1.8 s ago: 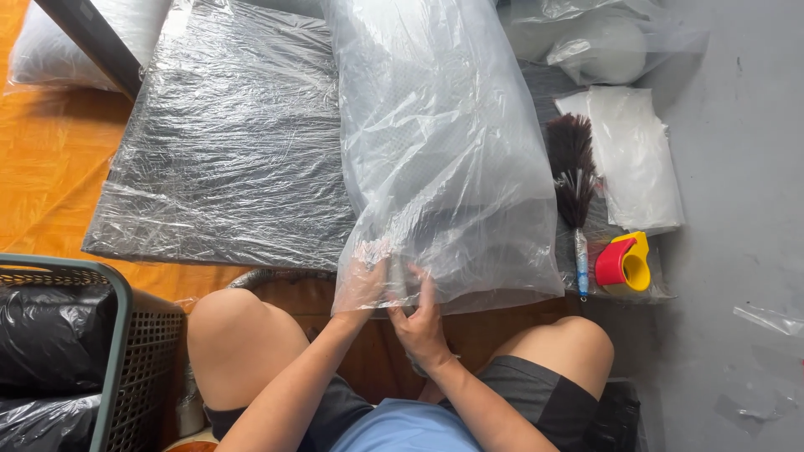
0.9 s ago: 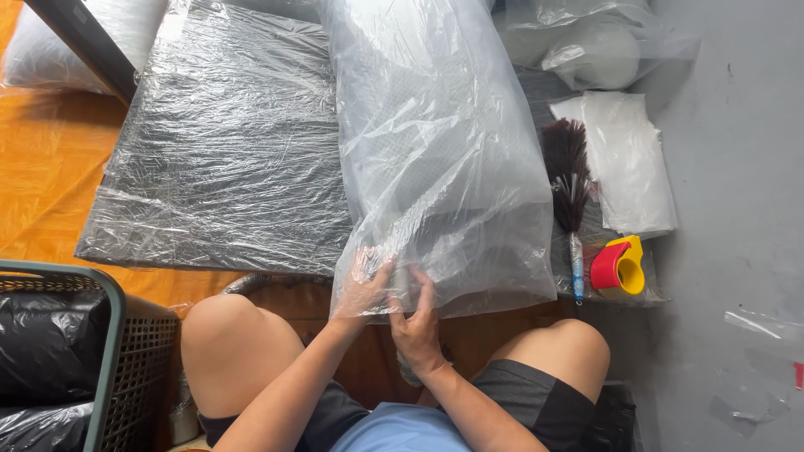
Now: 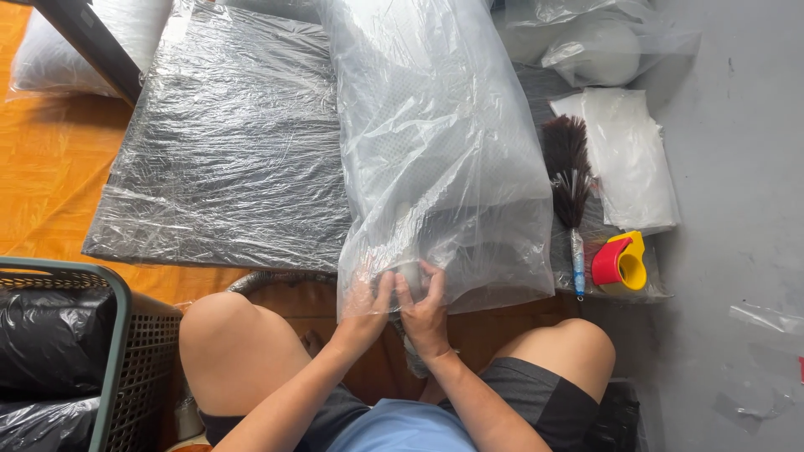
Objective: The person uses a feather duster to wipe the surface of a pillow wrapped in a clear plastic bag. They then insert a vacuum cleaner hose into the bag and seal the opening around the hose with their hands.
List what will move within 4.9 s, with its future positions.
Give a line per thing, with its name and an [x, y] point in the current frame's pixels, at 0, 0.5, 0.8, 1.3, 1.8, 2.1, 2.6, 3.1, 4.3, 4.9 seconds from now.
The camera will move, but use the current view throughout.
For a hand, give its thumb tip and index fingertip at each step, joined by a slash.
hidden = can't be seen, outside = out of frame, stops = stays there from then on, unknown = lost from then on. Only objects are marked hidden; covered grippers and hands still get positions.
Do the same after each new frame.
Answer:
gray vacuum hose with nozzle: [408, 299] [410, 298] [410, 298] [407, 304] [407, 302] [410, 303] [397, 306] [394, 307] [395, 313] [401, 307]
left hand: [400, 278]/[385, 265] [366, 214]/[328, 218] [402, 235]/[374, 250] [403, 241]/[390, 262] [407, 243]/[395, 265] [415, 237]/[405, 253] [403, 237]/[404, 245] [400, 239]/[401, 245] [428, 271]/[411, 272] [422, 269]/[406, 272]
right hand: [395, 279]/[417, 266] [396, 279]/[417, 265] [396, 276]/[421, 258] [391, 275]/[421, 235] [405, 271]/[423, 235] [403, 243]/[411, 220] [474, 233]/[489, 232] [475, 214]/[518, 190] [409, 290]/[411, 301] [531, 292]/[528, 301]

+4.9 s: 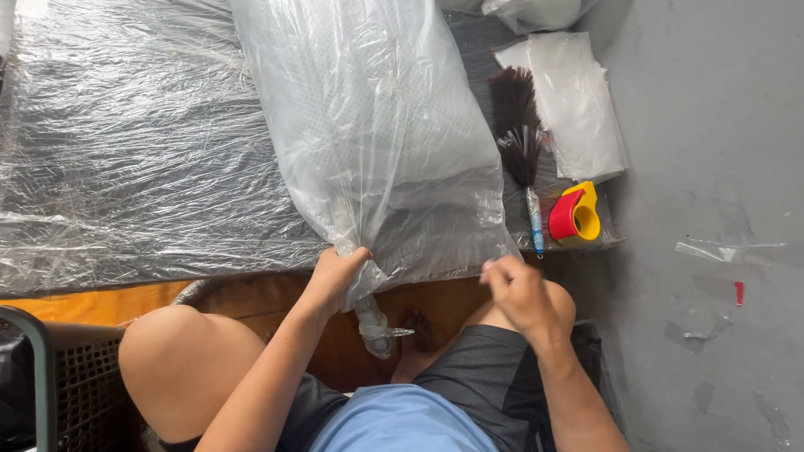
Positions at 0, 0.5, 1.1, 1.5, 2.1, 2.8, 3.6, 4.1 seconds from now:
left hand: [379, 254]/[364, 258] [383, 254]/[366, 257] [383, 253]/[363, 255] [382, 254]/[366, 257] [385, 256]/[368, 259] [385, 254]/[368, 254] [400, 237]/[377, 242] [398, 248]/[374, 249]
right hand: [493, 262]/[492, 271] [502, 253]/[493, 258] [472, 240]/[474, 217] [453, 214]/[490, 197] [477, 191]/[463, 192] [403, 223]/[386, 222] [396, 246]/[390, 261] [470, 245]/[462, 269]

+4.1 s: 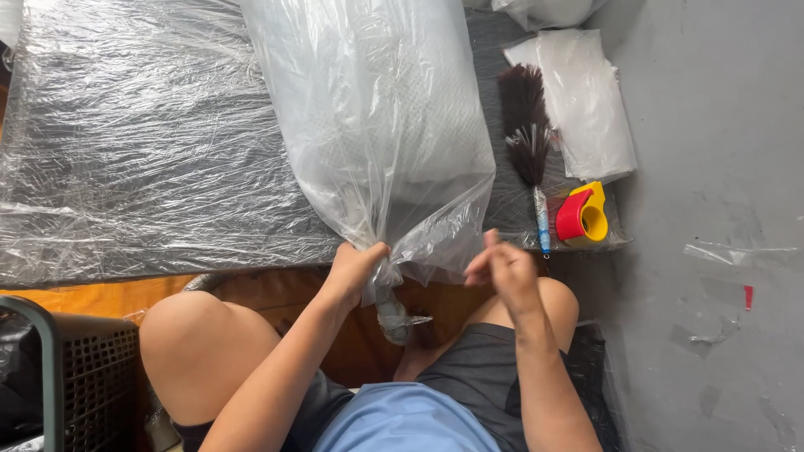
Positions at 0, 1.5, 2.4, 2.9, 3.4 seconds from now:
pillow in clear plastic bag: [374, 121] [370, 96] [368, 84] [377, 79] [373, 79]
left hand: [403, 244]/[378, 244] [392, 243]/[367, 231] [359, 192]/[373, 212] [367, 251]/[363, 246] [359, 259]/[348, 234]
right hand: [476, 243]/[467, 266] [393, 254]/[387, 237] [365, 214]/[363, 223] [355, 221]/[357, 226] [345, 237]/[343, 243]

